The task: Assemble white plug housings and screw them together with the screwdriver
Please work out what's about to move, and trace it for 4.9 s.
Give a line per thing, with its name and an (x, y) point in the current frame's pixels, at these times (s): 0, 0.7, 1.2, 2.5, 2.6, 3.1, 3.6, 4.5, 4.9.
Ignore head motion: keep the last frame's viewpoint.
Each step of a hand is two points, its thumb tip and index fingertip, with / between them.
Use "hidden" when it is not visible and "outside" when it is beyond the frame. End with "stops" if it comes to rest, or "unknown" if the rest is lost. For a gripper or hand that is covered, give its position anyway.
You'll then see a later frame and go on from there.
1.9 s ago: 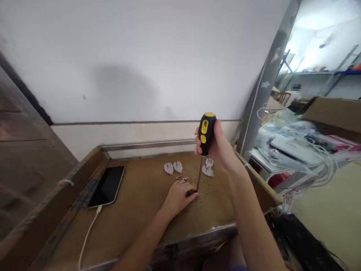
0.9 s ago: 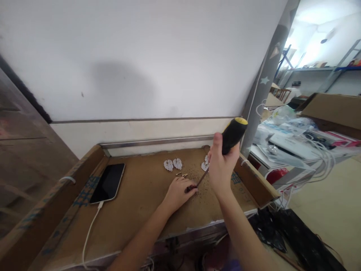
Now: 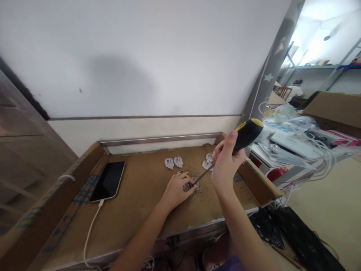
black and yellow screwdriver: (230, 151) (214, 145) (210, 141) (208, 144) (209, 143) (215, 146) (220, 147) (215, 146) (214, 144)
right hand: (231, 131)/(223, 149) (206, 126)/(209, 145) (200, 122)/(210, 136) (204, 134)/(206, 148) (213, 128)/(207, 147) (204, 133)/(209, 143) (210, 132)/(217, 144) (209, 128)/(213, 138) (197, 132)/(212, 137)

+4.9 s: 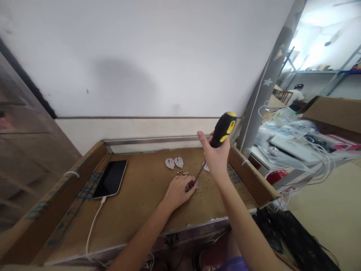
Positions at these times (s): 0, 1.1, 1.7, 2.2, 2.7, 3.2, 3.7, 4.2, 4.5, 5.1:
black and yellow screwdriver: (214, 145) (208, 155) (209, 157) (212, 156) (216, 157) (212, 157) (222, 152) (219, 157) (215, 159) (213, 157)
right hand: (198, 133)/(212, 138) (214, 154)/(204, 131) (216, 154)/(210, 141) (218, 155)/(207, 134) (219, 154)/(211, 136) (221, 153)/(206, 139) (238, 152)/(222, 140) (234, 157)/(218, 145) (230, 161)/(215, 151) (225, 158)/(210, 146)

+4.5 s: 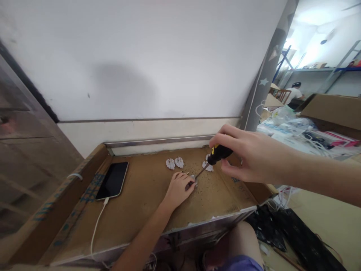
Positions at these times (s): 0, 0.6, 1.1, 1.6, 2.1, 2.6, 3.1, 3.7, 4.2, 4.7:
black and yellow screwdriver: (213, 158) (211, 156) (209, 158) (208, 158) (207, 160) (232, 160) (209, 184) (207, 184) stops
left hand: (194, 184)/(194, 185) (195, 184)/(196, 184) (194, 184)/(197, 183) (195, 183)/(196, 184) (199, 183)/(196, 183) (170, 177)/(169, 178) (166, 173)/(167, 170) (168, 178)/(169, 178) stops
right hand: (227, 159)/(213, 151) (222, 157)/(208, 146) (219, 158)/(205, 146) (215, 159)/(202, 146) (211, 162)/(200, 148) (243, 169)/(249, 163) (213, 191)/(214, 187) (210, 189)/(211, 187) (207, 188)/(207, 187) (206, 188)/(207, 187)

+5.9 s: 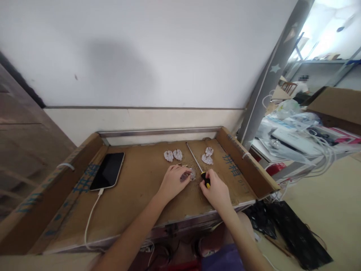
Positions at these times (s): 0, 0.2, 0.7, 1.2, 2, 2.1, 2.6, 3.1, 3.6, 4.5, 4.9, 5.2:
black and yellow screwdriver: (204, 175) (203, 175) (204, 176) (204, 175) (197, 162) (197, 162) (197, 162) (197, 162) (197, 162) (227, 160) (240, 145) (219, 146)
right hand: (204, 181)/(206, 180) (204, 181)/(205, 180) (204, 180)/(205, 180) (205, 181)/(206, 180) (199, 175)/(198, 173) (195, 176)/(195, 174) (194, 176)/(193, 175) (193, 176)/(194, 175) (193, 176)/(194, 175) (230, 170)/(232, 157) (251, 104)/(255, 125) (226, 108)/(233, 127)

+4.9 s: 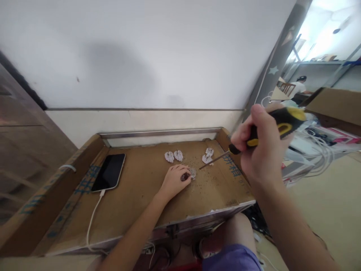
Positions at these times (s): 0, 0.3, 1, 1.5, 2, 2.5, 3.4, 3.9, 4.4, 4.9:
black and yellow screwdriver: (240, 145) (220, 147) (206, 135) (202, 135) (201, 134) (198, 135) (195, 136) (197, 139) (192, 135) (196, 136)
right hand: (250, 107)/(254, 126) (226, 110)/(233, 128) (213, 104)/(209, 101) (199, 91)/(208, 103) (198, 129)/(197, 114) (189, 121)/(194, 111) (192, 130)/(186, 114) (189, 125)/(194, 112) (188, 131)/(181, 112) (187, 122)/(197, 115)

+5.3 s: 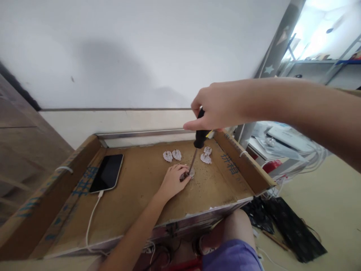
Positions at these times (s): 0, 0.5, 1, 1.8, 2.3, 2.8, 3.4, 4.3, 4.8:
black and yellow screwdriver: (199, 141) (192, 133) (191, 138) (191, 138) (191, 140) (204, 140) stops
right hand: (186, 129)/(204, 123) (174, 112)/(186, 104) (178, 129)/(185, 117) (187, 134)/(184, 118) (169, 112)/(183, 122) (194, 100)/(208, 121) (200, 100)/(209, 120) (204, 129)/(205, 120) (203, 130)/(213, 121)

